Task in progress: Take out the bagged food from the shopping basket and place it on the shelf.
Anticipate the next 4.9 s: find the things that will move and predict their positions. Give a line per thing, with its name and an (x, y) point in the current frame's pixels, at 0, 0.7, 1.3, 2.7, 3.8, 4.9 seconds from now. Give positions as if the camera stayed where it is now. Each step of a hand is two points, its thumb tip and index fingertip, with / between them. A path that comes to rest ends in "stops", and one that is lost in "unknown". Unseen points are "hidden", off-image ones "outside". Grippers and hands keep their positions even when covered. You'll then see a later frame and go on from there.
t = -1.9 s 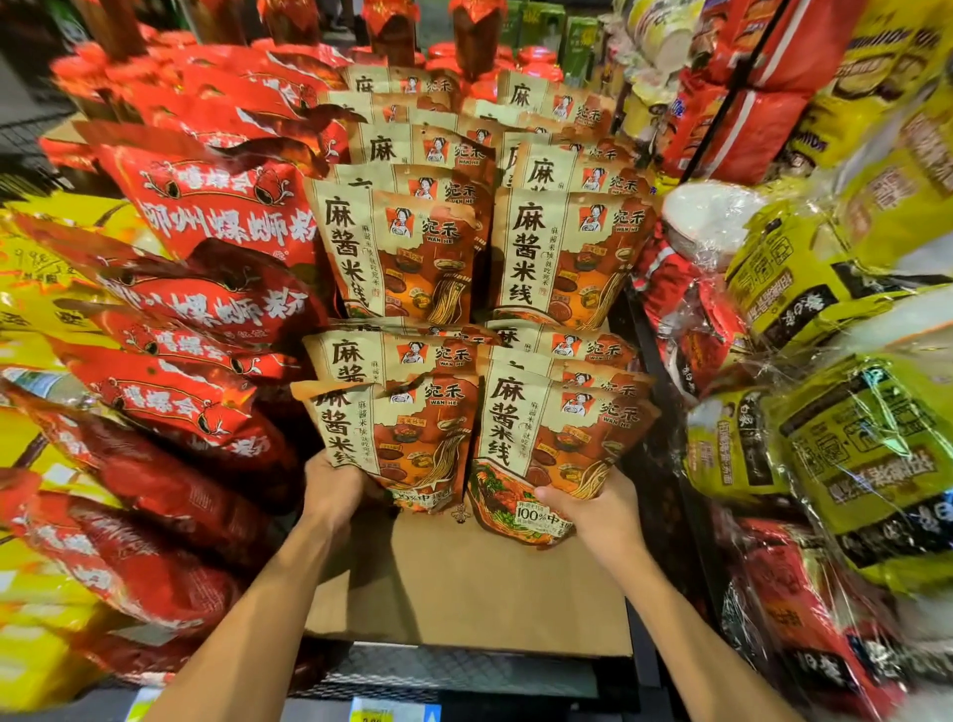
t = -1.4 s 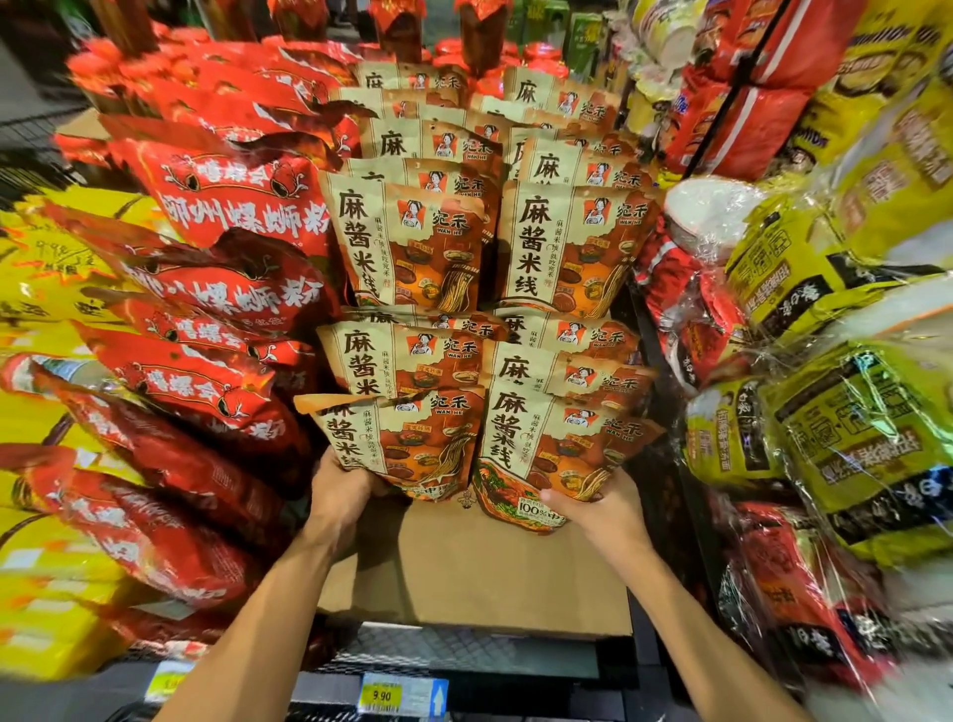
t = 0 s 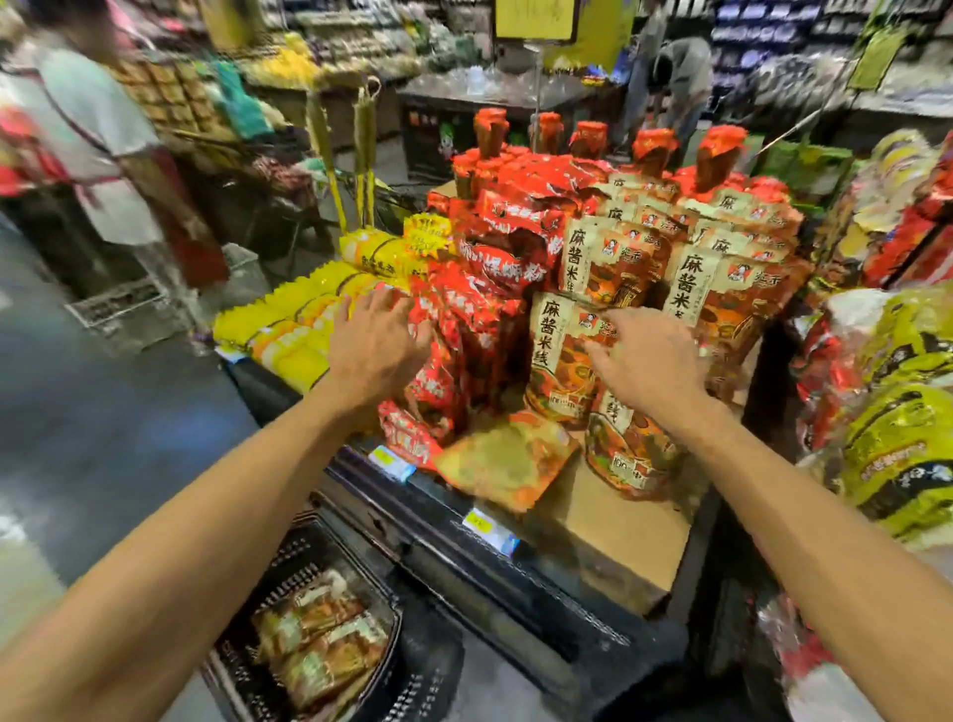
orange and cream rice noodle pouch: (506, 459) (506, 459) (506, 459) (498, 483) (554, 376) (546, 387)
left hand: (427, 324)/(409, 305) (128, 450)/(113, 429) (199, 469)/(199, 444) (396, 529)/(421, 502) (429, 508)/(433, 489) (432, 499)/(444, 477)
right hand: (589, 341)/(611, 319) (316, 408)/(353, 382) (373, 468)/(408, 441) (537, 514)/(522, 468) (564, 371)/(575, 381) (548, 398)/(551, 398)

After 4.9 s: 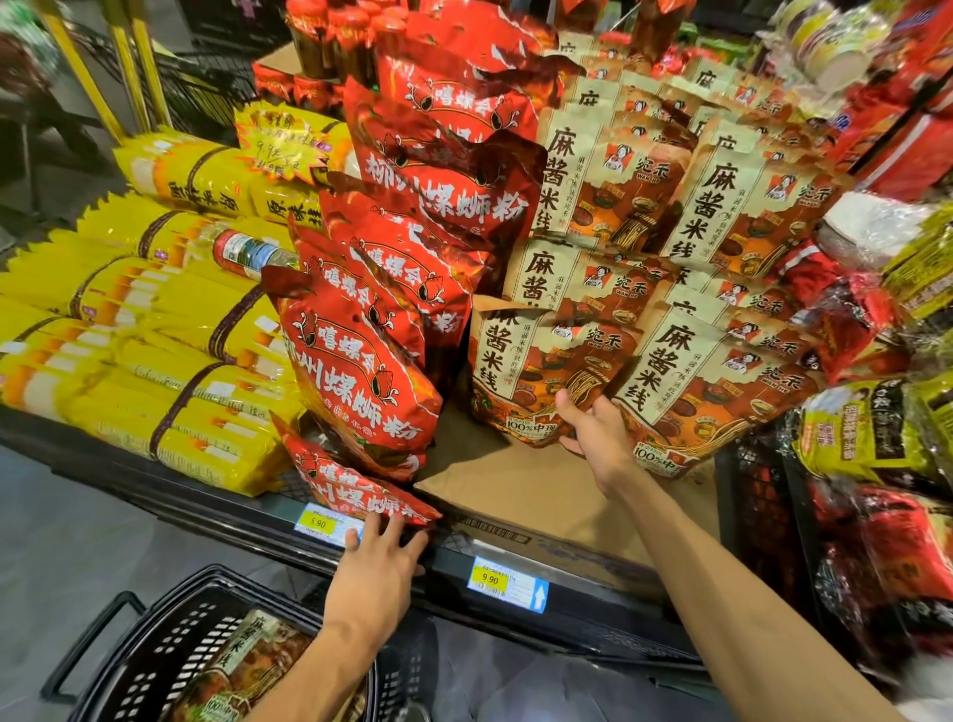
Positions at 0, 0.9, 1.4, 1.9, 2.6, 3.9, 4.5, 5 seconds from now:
orange and cream rice noodle pouch: (543, 372) (555, 346) (552, 347) (554, 347) (559, 352) (546, 368) stops
left hand: (417, 559)/(422, 520) (397, 625)/(403, 569) (396, 620)/(403, 567) (394, 620)/(402, 568) (397, 554)/(378, 538) outside outside/(94, 716) (218, 685)/(211, 651)
right hand: (556, 392)/(558, 390) (570, 363)/(572, 374) (560, 373)/(565, 396) (576, 376)/(583, 436) (578, 394)/(590, 384) outside/(132, 679) outside/(289, 685) (281, 714)/(326, 679)

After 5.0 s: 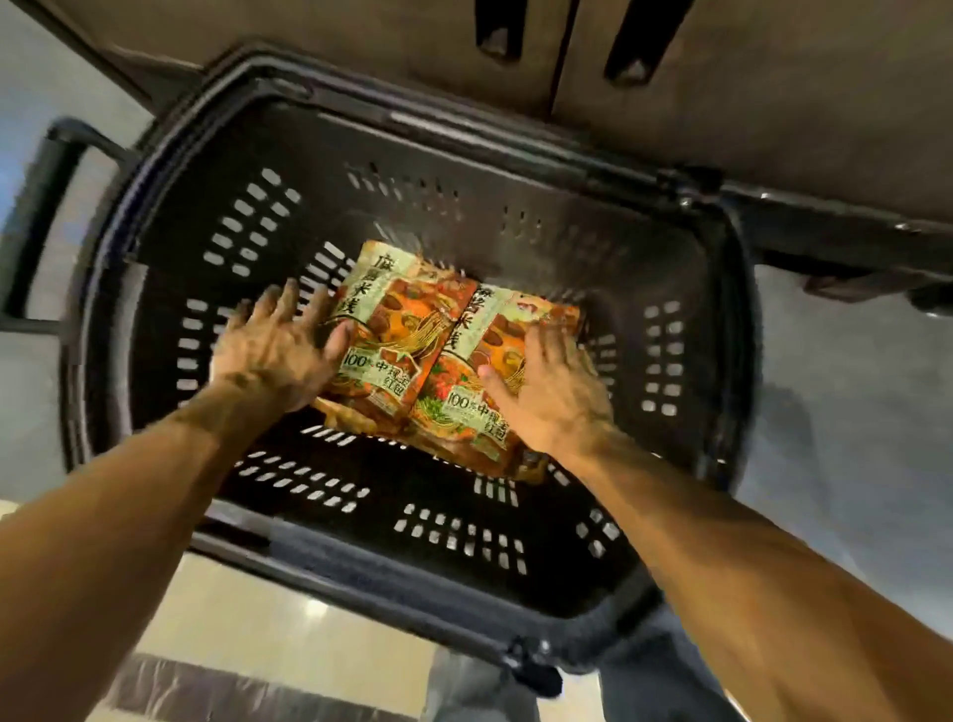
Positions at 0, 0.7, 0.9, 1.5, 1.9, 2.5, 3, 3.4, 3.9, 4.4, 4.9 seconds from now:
orange and cream rice noodle pouch: (390, 335) (383, 345) (377, 342) (358, 347) (351, 345) (359, 349) (350, 333) (293, 305) hidden hidden hidden
orange and cream rice noodle pouch: (484, 372) (497, 387) (505, 392) (498, 392) (483, 373) (482, 377) (485, 375) (522, 369) hidden hidden hidden
left hand: (356, 325)/(324, 286) (385, 345)/(356, 327) (378, 358)/(365, 325) (373, 373)/(353, 344) (361, 372)/(345, 355) (363, 370)/(350, 353) (358, 365)/(343, 335) (275, 355)/(258, 323) unknown
right hand: (483, 366)/(537, 322) (483, 379)/(525, 402) (498, 388)/(542, 403) (518, 393)/(563, 370) (513, 375)/(555, 341) (481, 367)/(536, 358) (473, 388)/(507, 344) (532, 394)/(525, 342) unknown

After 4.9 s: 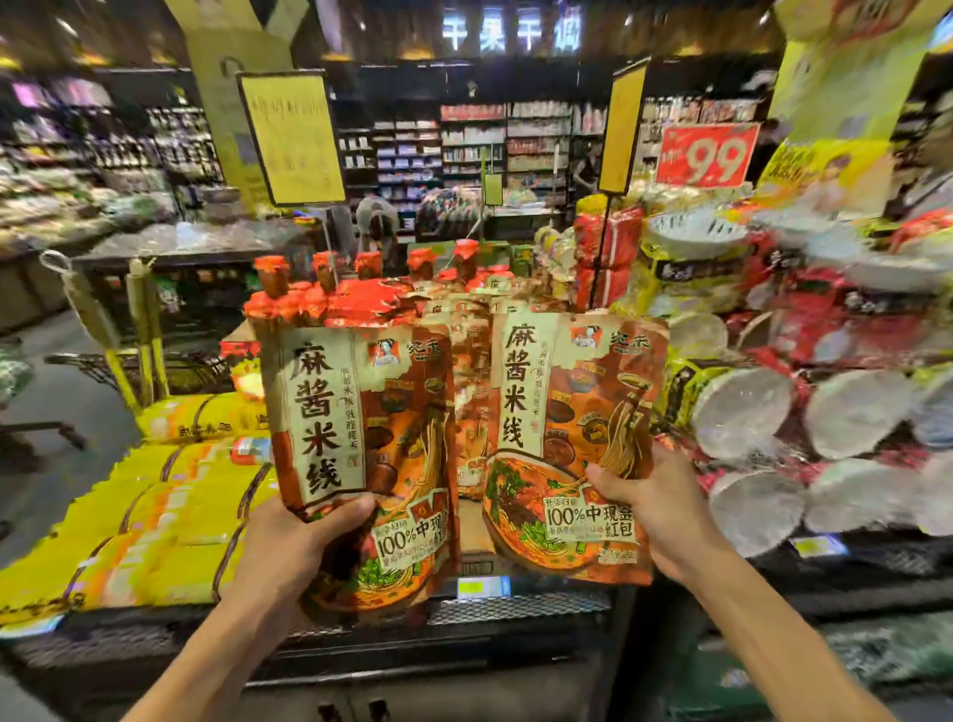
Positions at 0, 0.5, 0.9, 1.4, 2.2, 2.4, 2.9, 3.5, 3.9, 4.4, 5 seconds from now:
orange and cream rice noodle pouch: (362, 462) (443, 443) (455, 447) (460, 465) (455, 472) (455, 470) (454, 461) (454, 477) (454, 463) (465, 450) (457, 447)
orange and cream rice noodle pouch: (573, 444) (615, 448) (599, 455) (562, 479) (560, 482) (556, 480) (556, 476) (553, 477) (553, 474) (547, 468) (535, 464)
left hand: (375, 508)/(365, 483) (453, 467)/(447, 449) (457, 468)/(453, 455) (465, 480)/(460, 466) (462, 491)/(454, 485) (463, 485)/(453, 471) (458, 480)/(452, 461) (456, 491)/(443, 479) (459, 474)/(431, 458) (449, 422)/(427, 410) (451, 357)/(436, 347)
right hand: (582, 473)/(585, 440) (621, 447)/(627, 427) (601, 457)/(599, 439) (569, 466)/(567, 456) (557, 479)/(559, 462) (555, 475)/(557, 458) (549, 471)/(555, 457) (554, 467)/(561, 450) (556, 464)/(562, 445) (566, 415)/(570, 405) (542, 356)/(549, 339)

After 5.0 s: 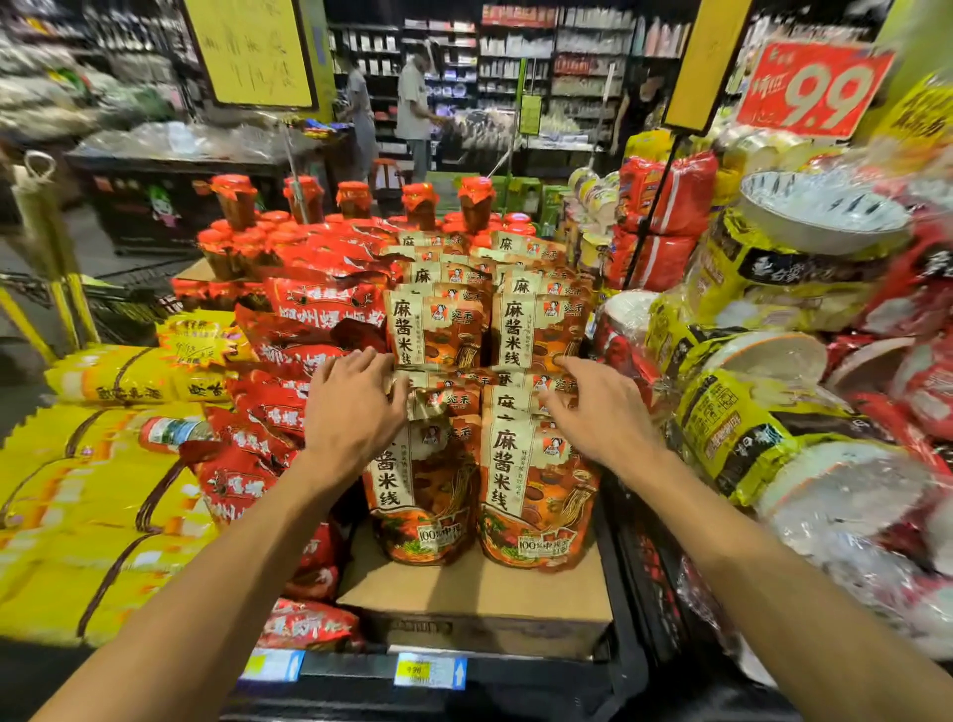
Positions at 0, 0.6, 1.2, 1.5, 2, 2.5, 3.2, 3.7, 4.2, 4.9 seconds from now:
left hand: (406, 375)/(389, 352) (211, 581)/(157, 543) outside outside outside outside outside outside outside outside
right hand: (545, 388)/(560, 357) (411, 505)/(425, 449) outside outside outside outside outside outside outside outside

